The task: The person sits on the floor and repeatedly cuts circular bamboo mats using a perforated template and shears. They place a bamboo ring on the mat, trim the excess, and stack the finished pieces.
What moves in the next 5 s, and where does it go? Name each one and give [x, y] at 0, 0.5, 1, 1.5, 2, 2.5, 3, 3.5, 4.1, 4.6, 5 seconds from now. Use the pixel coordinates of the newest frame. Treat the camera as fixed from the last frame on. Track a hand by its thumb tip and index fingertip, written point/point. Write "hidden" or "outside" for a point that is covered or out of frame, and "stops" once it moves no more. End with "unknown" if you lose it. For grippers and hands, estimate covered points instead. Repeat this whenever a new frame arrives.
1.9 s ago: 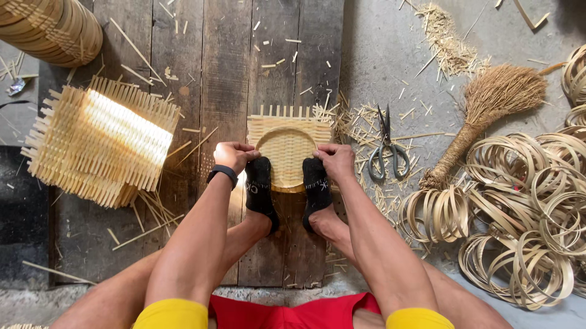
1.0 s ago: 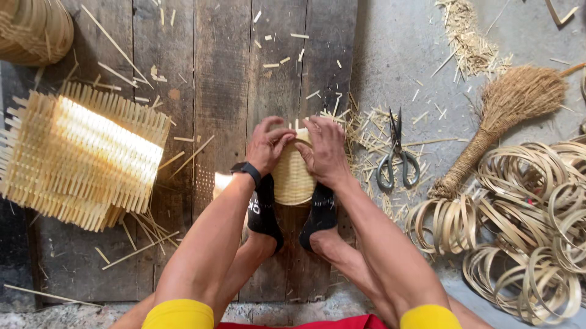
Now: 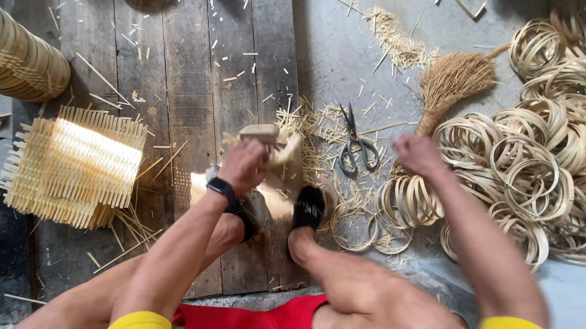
large metal shears: [354, 142] [351, 141] [342, 155] [313, 174] [318, 168] [318, 158] [317, 156] [315, 155] [308, 152] [311, 154] [313, 155]
round perforated wooden template with block base: [261, 139] [262, 163] [266, 165] [264, 164] [276, 163] [276, 163] [273, 162] [274, 160] [275, 167] [273, 161] [272, 162]
woven bamboo mat piece: [279, 160] [259, 166] [266, 169] [265, 168] [275, 167] [274, 164] [271, 163] [271, 162] [274, 167] [273, 162] [271, 163]
bamboo ring: [279, 160] [259, 166] [264, 166] [264, 166] [275, 165] [274, 164] [271, 163] [271, 162] [274, 167] [273, 162] [271, 163]
left hand: [264, 165]/[262, 158] [280, 176]/[247, 146] [271, 195]/[283, 152] [276, 178]/[255, 148] [288, 181]/[265, 148] [280, 180]/[275, 145] [290, 179]/[269, 148] [279, 184]/[280, 153] [279, 194]/[287, 165] [283, 180]/[271, 146] [271, 183]/[274, 148]
right hand: [393, 141]/[397, 147] [347, 164]/[364, 150] [331, 168]/[336, 175] [303, 188]/[313, 193] [328, 176]/[335, 175] [332, 162]/[336, 161] [330, 158]/[336, 159] [330, 160]/[334, 159] [317, 162]/[327, 153] [317, 163]/[330, 157] [321, 162]/[330, 158]

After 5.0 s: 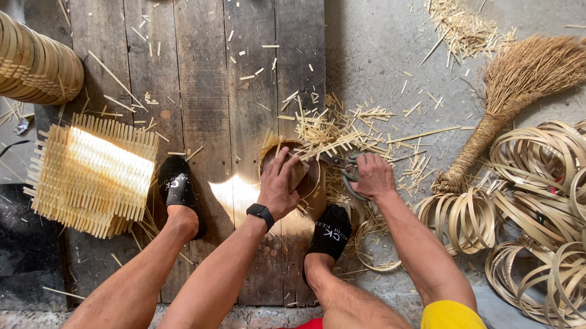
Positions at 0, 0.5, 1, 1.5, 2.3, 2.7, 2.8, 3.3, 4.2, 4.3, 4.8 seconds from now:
large metal shears: [341, 163] [338, 162] [337, 162] [337, 162] [349, 165] [391, 150] stops
round perforated wooden template with block base: [293, 170] [292, 168] [295, 171] [297, 174] [294, 176] [294, 178] [298, 184] [304, 189] [301, 179] [300, 181] [298, 177]
woven bamboo mat piece: [292, 171] [291, 168] [293, 170] [296, 172] [296, 174] [299, 176] [305, 177] [310, 183] [304, 179] [302, 180] [293, 180]
bamboo ring: [292, 171] [291, 168] [293, 171] [296, 173] [295, 175] [295, 177] [301, 179] [307, 185] [303, 180] [302, 181] [294, 178]
left hand: [291, 193]/[295, 155] [309, 183]/[293, 153] [305, 196]/[305, 162] [307, 198]/[314, 174] [300, 203]/[310, 187] [295, 151]/[285, 145] [301, 158]/[292, 150] [308, 160]/[303, 156] [278, 185]/[284, 185] [284, 191]/[289, 189] [277, 186]/[281, 185]
right hand: [349, 169]/[361, 165] [345, 173]/[361, 166] [345, 167]/[358, 163] [345, 174]/[361, 164] [353, 168]/[363, 168] [374, 172]/[395, 161] [338, 181]/[344, 172] [322, 180]/[325, 178] [324, 193]/[320, 192] [320, 196]/[318, 196] [323, 188]/[320, 190]

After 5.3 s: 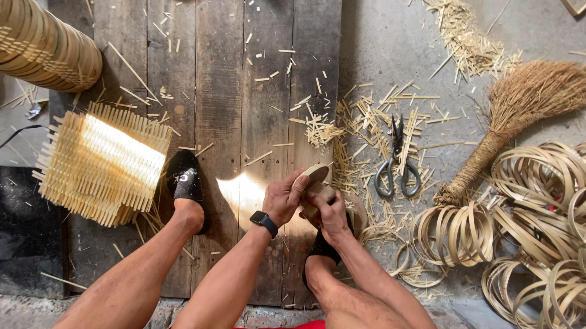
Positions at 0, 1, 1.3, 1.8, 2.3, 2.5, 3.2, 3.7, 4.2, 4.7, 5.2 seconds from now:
round perforated wooden template with block base: [317, 187] [342, 196] [313, 190] [282, 170] [282, 185] hidden hidden hidden hidden hidden hidden
woven bamboo mat piece: [309, 190] outside outside stops
bamboo ring: [309, 190] outside outside stops
woven bamboo mat piece: [115, 157] [115, 157] [115, 157] [110, 152] [236, 140] [280, 172] [279, 175] [279, 180] stops
bamboo ring: hidden hidden hidden hidden hidden hidden hidden [472, 239] [457, 206] [363, 185] [331, 241]
left hand: [305, 179]/[306, 171] [212, 46]/[220, 55] [302, 174]/[312, 184] [181, 161]/[153, 145] [233, 182]/[251, 158] [272, 216]/[292, 191] [253, 173]/[245, 164] [221, 162]/[197, 149] [276, 166]/[274, 156] [329, 189]/[337, 182] [317, 187]/[320, 186]
right hand: [313, 196]/[318, 187] [354, 198]/[346, 189] [332, 189]/[322, 172] [313, 179]/[309, 181] [331, 169]/[316, 168] [308, 177]/[309, 170] [305, 181]/[310, 175] [478, 238]/[494, 238] [429, 238]/[423, 236] [339, 222]/[353, 194] [343, 200]/[343, 185]

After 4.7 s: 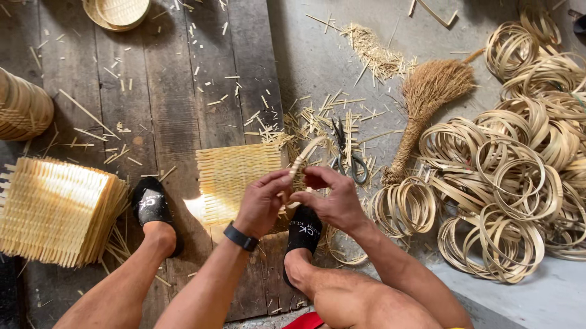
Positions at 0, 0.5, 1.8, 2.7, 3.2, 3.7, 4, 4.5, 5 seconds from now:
woven bamboo mat piece: [241, 183] [241, 183] [241, 183] [241, 183] [241, 183] [241, 183] [241, 183] [238, 175] [242, 167]
bamboo ring: [309, 166] [290, 214] [275, 174] [244, 171] [246, 181] [243, 181] [246, 181] [247, 182] [253, 184]
left hand: [284, 178]/[290, 171] [270, 172]/[274, 172] [234, 143]/[236, 158] [207, 159]/[207, 160] [215, 180]/[211, 178] [215, 180]/[209, 177] [218, 182]/[213, 179] [218, 182]/[213, 178] [244, 154]/[246, 152]
right hand: [294, 199]/[302, 174] [292, 176]/[289, 163] [294, 131]/[286, 148] [278, 162]/[280, 160] [274, 173]/[275, 167] [270, 167]/[271, 164] [270, 168]/[273, 163] [273, 169]/[275, 165] [237, 210]/[231, 174]

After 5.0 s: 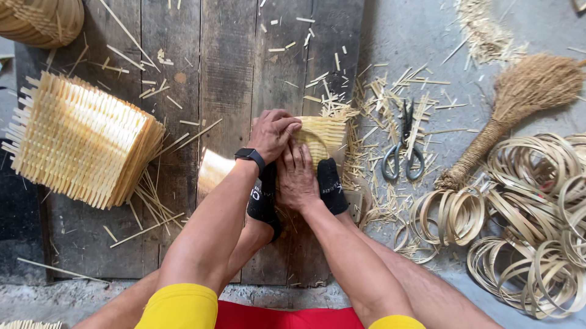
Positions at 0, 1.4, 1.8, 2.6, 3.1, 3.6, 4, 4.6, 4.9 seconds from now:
large metal shears: [405, 144] [405, 144] [400, 142] [364, 184] [357, 166] [355, 158] [359, 158] [352, 153] [359, 160]
round perforated wooden template with block base: hidden [310, 147] [280, 165] [301, 157] [313, 158] [314, 159] [311, 157] [313, 164] [310, 159]
woven bamboo mat piece: [307, 151] [331, 177] [290, 172] [309, 161] [318, 162] stops
bamboo ring: [300, 160] [321, 165] [280, 165] [299, 159] [311, 160] stops
left hand: [298, 125]/[299, 121] [302, 164]/[306, 156] [278, 195]/[265, 178] [310, 170]/[292, 137] [318, 173]/[306, 136] [318, 179]/[321, 141] [325, 177]/[322, 142] [323, 182]/[330, 152] [324, 180]/[317, 141]
right hand: [275, 182]/[279, 143] [456, 154]/[461, 164] [382, 165]/[407, 153] [355, 198]/[369, 194] [368, 173]/[373, 171] [360, 164]/[375, 163] [368, 164]/[377, 162] [354, 166]/[372, 157] [369, 162]/[373, 162]

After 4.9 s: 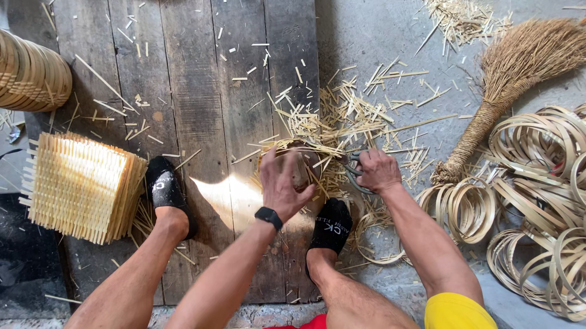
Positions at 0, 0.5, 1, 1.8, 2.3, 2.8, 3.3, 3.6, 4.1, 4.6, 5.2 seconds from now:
large metal shears: [348, 163] [348, 165] [347, 165] [333, 165] [333, 162] [335, 162] [383, 146] stops
round perforated wooden template with block base: [291, 169] [293, 169] [291, 171] [293, 172] [293, 175] [289, 170] [294, 180] [294, 192] [298, 193] [297, 189] [294, 180]
woven bamboo mat piece: [290, 169] [292, 169] [290, 170] [291, 172] [290, 173] [289, 170] [294, 180] [294, 187] [298, 190] [297, 187] [294, 180]
bamboo ring: [290, 169] [292, 169] [290, 170] [291, 172] [290, 173] [289, 170] [294, 180] [294, 187] [298, 190] [297, 187] [294, 180]
left hand: [311, 188]/[294, 151] [305, 187]/[291, 147] [295, 198]/[300, 153] [304, 192]/[299, 155] [294, 203]/[306, 170] [305, 194]/[304, 156] [296, 167]/[273, 148] [296, 156]/[292, 154] [305, 159]/[300, 156] [274, 175]/[272, 171] [279, 191]/[284, 187]
right hand: [361, 163]/[366, 162] [360, 164]/[366, 161] [362, 166]/[363, 163] [339, 166]/[355, 160] [347, 165]/[356, 158] [338, 166]/[356, 163] [373, 176]/[397, 161] [317, 178]/[322, 173] [320, 177]/[323, 177] [321, 184]/[322, 183] [317, 190]/[317, 190]

